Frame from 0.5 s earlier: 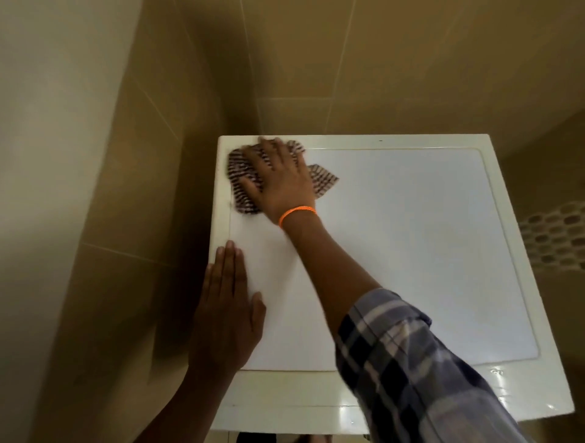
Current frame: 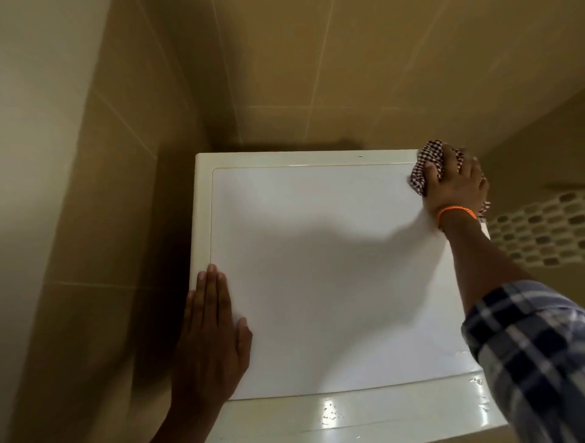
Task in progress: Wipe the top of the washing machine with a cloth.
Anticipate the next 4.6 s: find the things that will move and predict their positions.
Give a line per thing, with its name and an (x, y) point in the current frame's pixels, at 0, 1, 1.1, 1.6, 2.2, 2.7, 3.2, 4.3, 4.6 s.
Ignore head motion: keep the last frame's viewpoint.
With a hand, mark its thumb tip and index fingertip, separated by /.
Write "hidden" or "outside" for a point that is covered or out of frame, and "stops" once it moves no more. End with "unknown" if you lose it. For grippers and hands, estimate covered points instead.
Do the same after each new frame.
checkered cloth: (443, 175) (279, 327) (285, 363) (300, 217) (328, 285) (361, 301) (376, 188) (442, 195) (451, 213)
left hand: (240, 316)/(219, 280) (232, 328)/(223, 286) (238, 329)/(231, 288) (246, 317)/(235, 280) (243, 319)/(231, 281) (249, 321)/(235, 281) (249, 321)/(237, 281) (251, 323)/(239, 281) (251, 324)/(241, 284)
right hand: (430, 167)/(450, 150) (233, 343)/(238, 301) (236, 376)/(248, 332) (271, 216)/(285, 186) (298, 285)/(310, 249) (332, 297)/(346, 263) (349, 183)/(361, 158) (420, 189)/(430, 165) (429, 206)/(438, 180)

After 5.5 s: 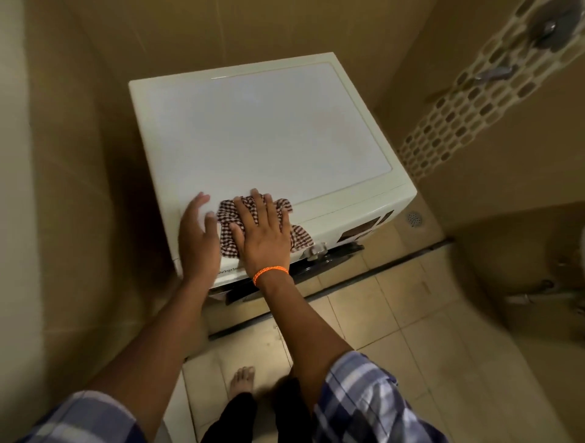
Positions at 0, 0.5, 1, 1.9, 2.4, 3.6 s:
checkered cloth: (259, 226) (196, 243) (295, 274) outside outside outside
left hand: (209, 215)/(209, 197) (204, 238)/(191, 217) (282, 248)/(277, 235) outside outside outside
right hand: (235, 223)/(241, 198) (207, 236)/(192, 230) (346, 276)/(337, 273) outside outside outside

